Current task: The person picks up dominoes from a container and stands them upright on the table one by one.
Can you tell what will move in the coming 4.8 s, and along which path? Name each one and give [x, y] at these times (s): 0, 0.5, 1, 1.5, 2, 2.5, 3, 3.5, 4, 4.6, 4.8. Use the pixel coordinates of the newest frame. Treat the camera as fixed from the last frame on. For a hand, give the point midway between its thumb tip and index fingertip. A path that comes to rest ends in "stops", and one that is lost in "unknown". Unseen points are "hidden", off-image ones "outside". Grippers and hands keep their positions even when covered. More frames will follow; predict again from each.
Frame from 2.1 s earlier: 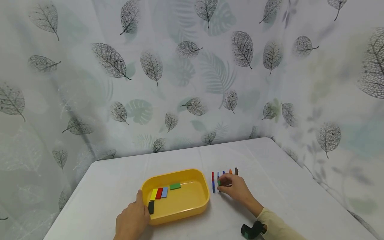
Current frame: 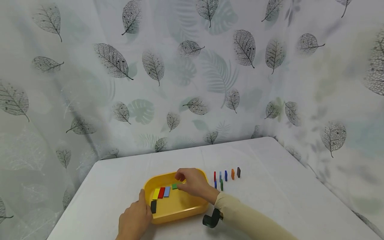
bright green domino: [176, 186] [177, 186] [179, 190] [178, 188] [177, 190] [177, 189] [179, 185] [183, 182] [191, 178] [200, 176] [204, 174]
right hand: [178, 183] [177, 189] [179, 193] [177, 192] [177, 193] [178, 192] [179, 188] [183, 185] [190, 180] [199, 178] [203, 177]

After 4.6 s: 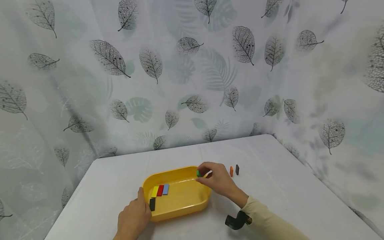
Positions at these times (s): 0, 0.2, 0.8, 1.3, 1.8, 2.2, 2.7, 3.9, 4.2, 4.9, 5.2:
bright green domino: [199, 174] [202, 172] [212, 170] [218, 171] [222, 172] [225, 174] [226, 178] [228, 180] stops
right hand: [198, 176] [202, 175] [212, 172] [218, 174] [222, 175] [225, 177] [227, 180] [229, 182] [227, 178] [185, 181] [174, 184]

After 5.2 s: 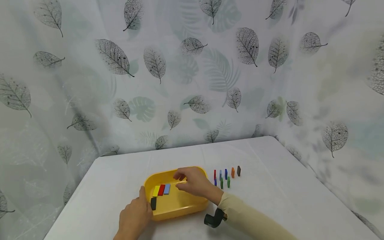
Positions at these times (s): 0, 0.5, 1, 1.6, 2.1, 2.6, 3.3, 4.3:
light blue domino: [167, 189] [167, 189] [167, 191] [169, 191] [168, 192] [168, 191] [168, 188] [177, 180]
right hand: [176, 183] [168, 189] [170, 193] [173, 189] [170, 192] [168, 193] [168, 190] [177, 183]

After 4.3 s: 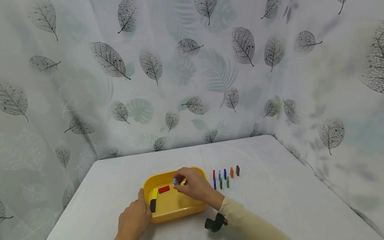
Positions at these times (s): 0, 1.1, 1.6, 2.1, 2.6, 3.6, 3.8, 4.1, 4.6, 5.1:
light blue domino: [176, 181] [202, 172] [213, 170] [226, 170] [234, 171] [235, 173] [235, 175] [235, 176] stops
right hand: [176, 184] [202, 174] [213, 171] [227, 171] [233, 173] [236, 175] [235, 176] [235, 178] stops

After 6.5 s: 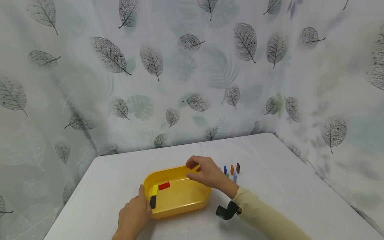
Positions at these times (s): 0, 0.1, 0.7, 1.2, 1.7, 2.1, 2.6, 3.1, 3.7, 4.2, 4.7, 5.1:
red domino: [164, 186] [164, 186] [164, 186] [164, 187] [166, 190] [166, 191] [166, 192] [166, 191] [168, 189] [171, 182] [180, 175] [190, 171]
right hand: [188, 171] [183, 174] [166, 186] [164, 190] [168, 194] [168, 192] [169, 194] [168, 194] [169, 194] [170, 186] [179, 178] [189, 173]

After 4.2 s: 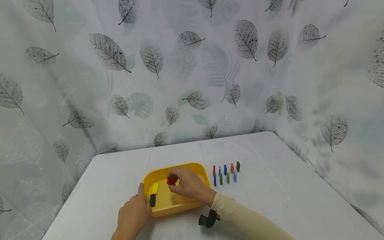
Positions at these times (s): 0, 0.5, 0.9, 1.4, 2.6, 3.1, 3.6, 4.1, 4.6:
red domino: [171, 181] [180, 174] [190, 170] [205, 167] [229, 165] [238, 164] [241, 166] [242, 169] [242, 171]
right hand: [170, 184] [179, 176] [189, 172] [205, 169] [230, 166] [237, 165] [242, 167] [242, 170] [242, 173]

